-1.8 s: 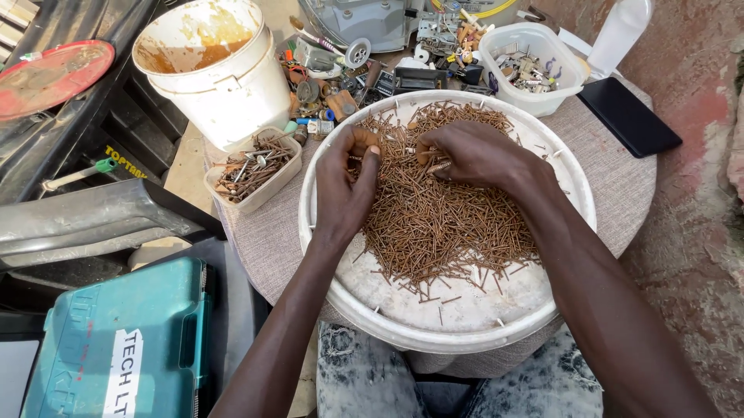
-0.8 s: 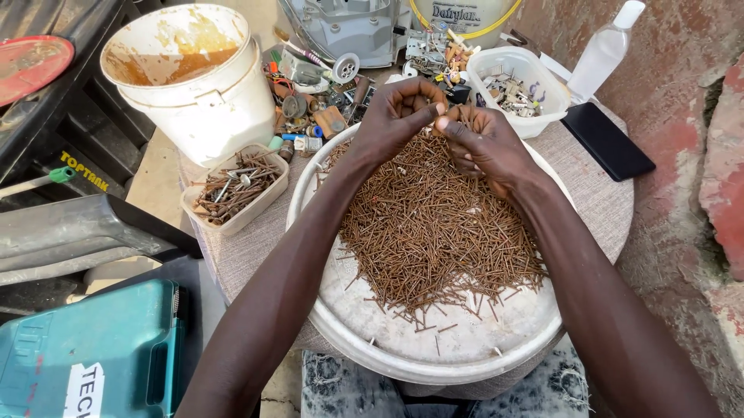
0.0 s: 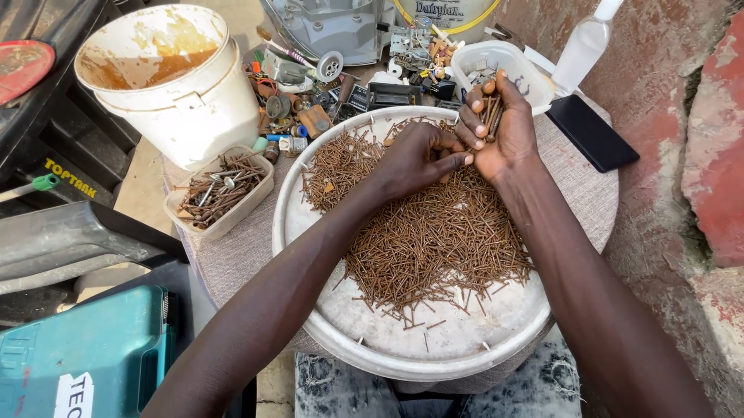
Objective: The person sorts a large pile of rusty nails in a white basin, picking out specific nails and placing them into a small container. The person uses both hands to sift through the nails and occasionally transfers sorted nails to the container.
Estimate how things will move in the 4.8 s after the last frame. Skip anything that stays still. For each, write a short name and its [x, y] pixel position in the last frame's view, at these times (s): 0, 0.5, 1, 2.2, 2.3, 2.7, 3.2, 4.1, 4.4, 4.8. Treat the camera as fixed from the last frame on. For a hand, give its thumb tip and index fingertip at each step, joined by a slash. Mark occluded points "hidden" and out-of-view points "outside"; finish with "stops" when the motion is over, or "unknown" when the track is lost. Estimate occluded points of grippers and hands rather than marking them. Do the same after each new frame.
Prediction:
bunch of long rusty nails: [492, 114] [471, 125] [478, 131] [464, 135] [453, 117] [452, 136] [458, 132] [456, 114] [456, 113] [449, 117]
left hand: [473, 161]/[462, 172] [461, 147]/[444, 159] [409, 149]/[416, 145] [396, 175]/[398, 172] [404, 147]/[406, 145] [402, 137]/[403, 126] [381, 147]/[388, 142] [389, 158]/[385, 151] [412, 129]/[412, 119] [417, 126]/[414, 108]
right hand: [496, 71]/[491, 90] [470, 76]/[462, 101] [471, 83]/[457, 108] [444, 111]/[441, 118] [428, 118]/[429, 130] [425, 111]/[427, 125] [432, 105]/[416, 111] [433, 97]/[433, 122] [426, 115]/[426, 130] [416, 129]/[418, 127]

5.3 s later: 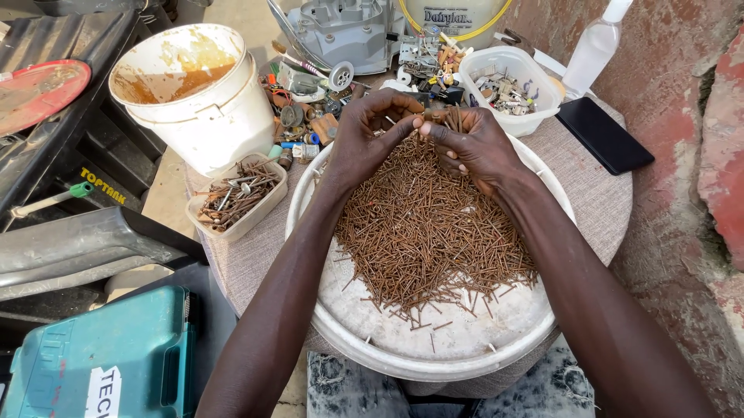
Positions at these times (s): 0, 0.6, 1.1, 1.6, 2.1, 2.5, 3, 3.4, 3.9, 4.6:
bunch of long rusty nails: [455, 120] [490, 123] [460, 144] [458, 171] [381, 153] [218, 182] [229, 187] [229, 187] hidden hidden
left hand: [427, 114]/[423, 105] [441, 189]/[415, 187] [411, 155]/[412, 161] [391, 196]/[398, 182] [343, 228]/[355, 211] [131, 227]/[128, 192] [214, 201]/[191, 174] [215, 203]/[215, 189] [225, 207]/[193, 180] [476, 184]/[489, 180]
right hand: [420, 126]/[419, 129] [473, 86]/[475, 101] [425, 165]/[430, 165] [434, 196]/[426, 192] [348, 128]/[344, 141] [218, 189]/[223, 189] [231, 192]/[205, 163] [245, 187]/[202, 168] [476, 183]/[461, 158] [513, 255]/[482, 230]

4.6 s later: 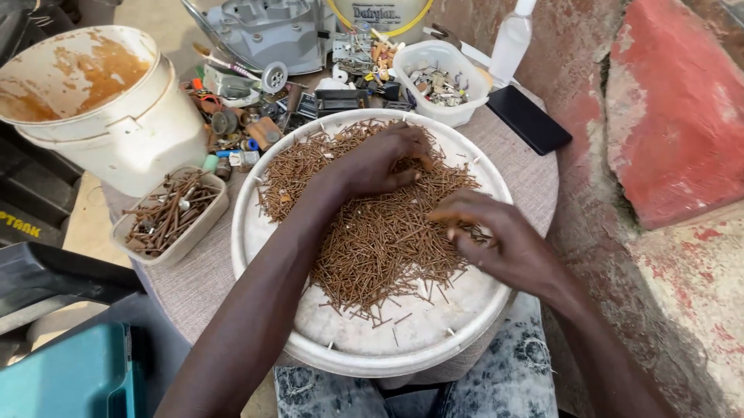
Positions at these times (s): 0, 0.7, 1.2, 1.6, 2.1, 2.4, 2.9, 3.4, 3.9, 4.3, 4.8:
small handful of rusty nails: hidden hidden hidden hidden [460, 136] [456, 118] [424, 146] hidden hidden hidden hidden
left hand: [419, 174]/[430, 170] [388, 147]/[399, 151] [412, 164]/[415, 162] [415, 171]/[419, 165] [408, 124]/[409, 121] [399, 113]/[396, 108] [381, 96]/[385, 97] [372, 146]/[376, 148] [380, 149]/[387, 146] [385, 128]/[385, 126] [392, 135]/[397, 124]
right hand: [459, 238]/[428, 218] [427, 188]/[424, 181] [454, 162]/[448, 159] [454, 127]/[454, 129] [433, 139]/[439, 145] [457, 90]/[454, 101] [397, 125]/[403, 124] [389, 151]/[384, 148] [405, 126]/[408, 134] [395, 134]/[400, 138] [398, 133]/[399, 135]

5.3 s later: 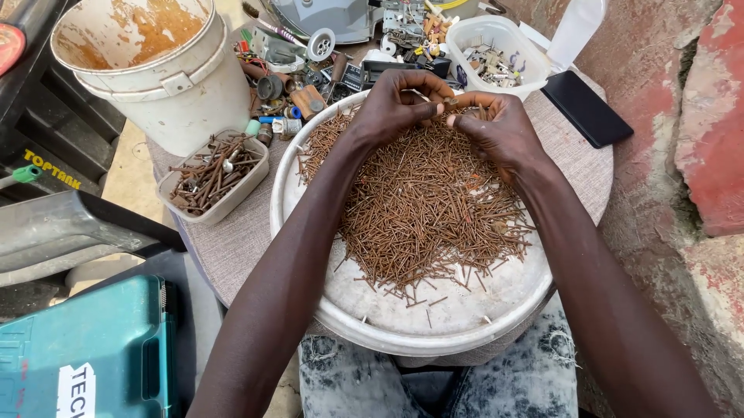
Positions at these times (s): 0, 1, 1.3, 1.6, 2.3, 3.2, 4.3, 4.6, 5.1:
left hand: [442, 108]/[449, 98] [447, 107]/[452, 94] [449, 108]/[459, 92] [455, 104]/[459, 74] [443, 114]/[450, 109] [425, 113]/[435, 103] [403, 115]/[418, 106] [417, 128]/[419, 125] [372, 112]/[393, 116]
right hand: [448, 119]/[444, 106] [453, 103]/[451, 108] [458, 97]/[456, 111] [464, 94]/[462, 104] [466, 109]/[468, 117] [474, 87]/[489, 107] [493, 87]/[499, 97] [464, 100]/[461, 115] [412, 119]/[408, 115]

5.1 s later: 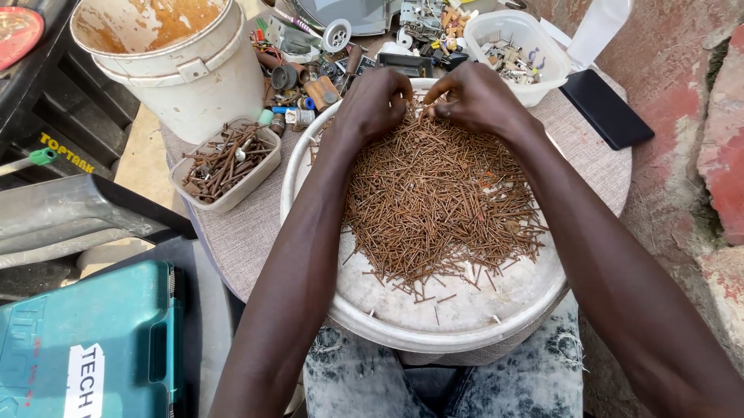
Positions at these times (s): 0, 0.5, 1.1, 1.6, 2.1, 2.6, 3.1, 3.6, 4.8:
small handful of rusty nails: hidden hidden [506, 84] [522, 96] hidden hidden hidden hidden hidden
left hand: [387, 105]/[408, 110] [403, 105]/[417, 109] [428, 114]/[446, 111] [438, 125]/[449, 123] [443, 121]/[451, 104] [443, 107]/[443, 113] [439, 111]/[441, 103] [462, 88]/[463, 78] [425, 90]/[437, 83]
right hand: [427, 113]/[424, 109] [460, 95]/[459, 91] [505, 34]/[498, 80] [523, 28]/[525, 83] [533, 24]/[524, 79] [527, 29]/[495, 56] [492, 51]/[491, 79] [466, 63]/[471, 69] [509, 51]/[496, 70]

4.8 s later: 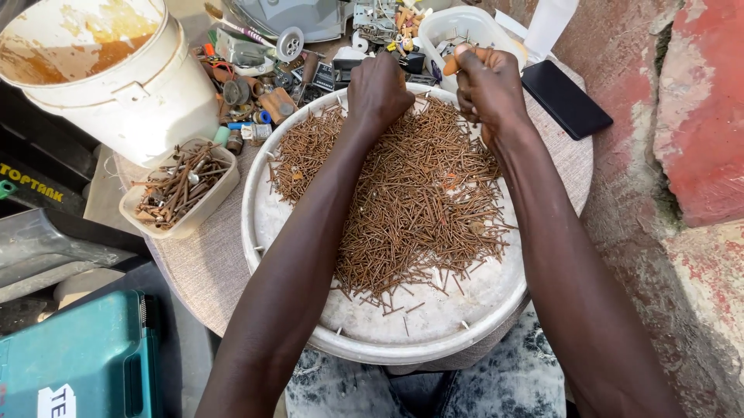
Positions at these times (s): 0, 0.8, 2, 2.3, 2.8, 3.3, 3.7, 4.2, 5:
small white plastic piece: hidden hidden [397, 98] [409, 87] [348, 60] [287, 33] outside [349, 27] hidden
left hand: [386, 93]/[397, 86] [439, 81]/[438, 78] [392, 97]/[395, 93] [394, 87]/[402, 78] [360, 80]/[376, 68] [372, 100]/[375, 103] [329, 35]/[339, 22] [343, 21]/[348, 25] [396, 84]/[409, 88]
right hand: [460, 50]/[449, 71] [444, 62]/[436, 89] [412, 107]/[408, 111] [403, 69]/[405, 83] [383, 44]/[390, 56] [281, 28]/[300, 39] outside [348, 23]/[355, 34] [478, 159]/[470, 154]

